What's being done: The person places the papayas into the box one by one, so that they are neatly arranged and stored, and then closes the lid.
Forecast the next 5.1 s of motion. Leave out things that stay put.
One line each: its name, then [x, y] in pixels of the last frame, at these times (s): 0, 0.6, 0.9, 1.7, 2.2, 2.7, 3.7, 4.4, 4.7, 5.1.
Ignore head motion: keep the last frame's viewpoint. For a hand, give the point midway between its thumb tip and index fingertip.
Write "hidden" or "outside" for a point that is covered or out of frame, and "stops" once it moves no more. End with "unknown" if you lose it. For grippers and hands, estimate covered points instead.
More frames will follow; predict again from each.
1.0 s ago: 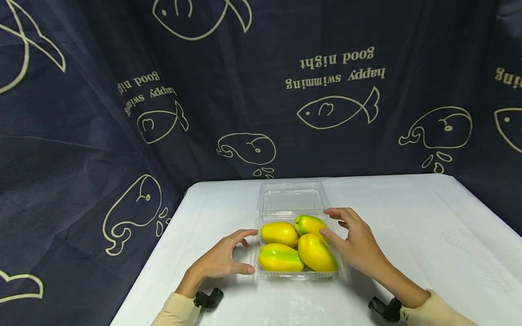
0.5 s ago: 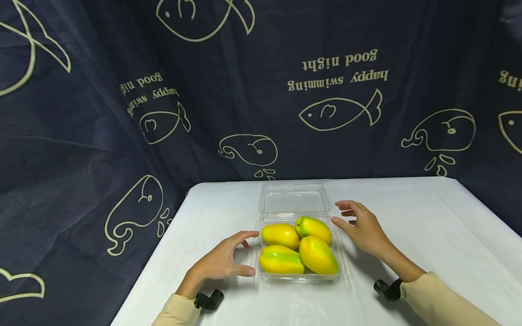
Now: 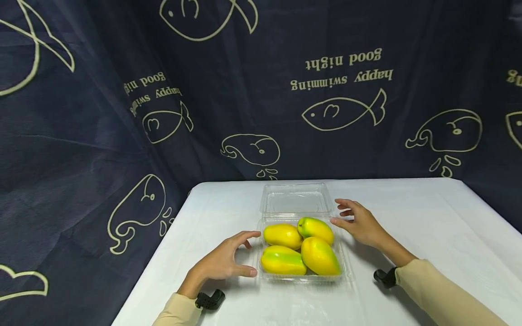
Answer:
clear plastic clamshell box lid: [297, 199] [297, 199] [297, 199] [297, 194] [297, 187] [298, 184] [299, 192] [298, 207] [298, 218] [298, 226]
left hand: [259, 253] [260, 253] [260, 253] [260, 253] [261, 252] [262, 252] [259, 250] [253, 248] [246, 243] [244, 242]
right hand: [335, 210] [333, 211] [333, 214] [335, 213] [336, 213] [338, 213] [344, 213] [356, 218] [361, 226] [356, 241]

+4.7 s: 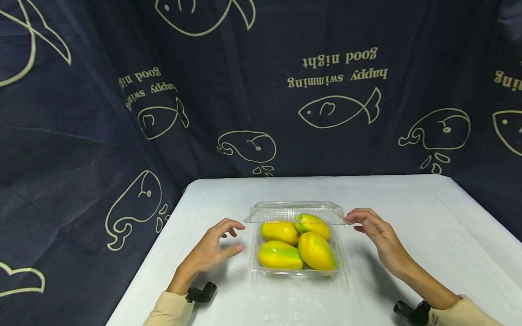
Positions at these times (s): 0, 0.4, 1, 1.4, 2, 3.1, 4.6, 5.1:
clear plastic clamshell box lid: [295, 214] [296, 222] [296, 235] stops
left hand: [244, 239] [242, 239] [246, 246] [251, 251] [252, 257] [254, 260] stops
right hand: [356, 221] [351, 236] [346, 253] [345, 255] [343, 257] [346, 261] stops

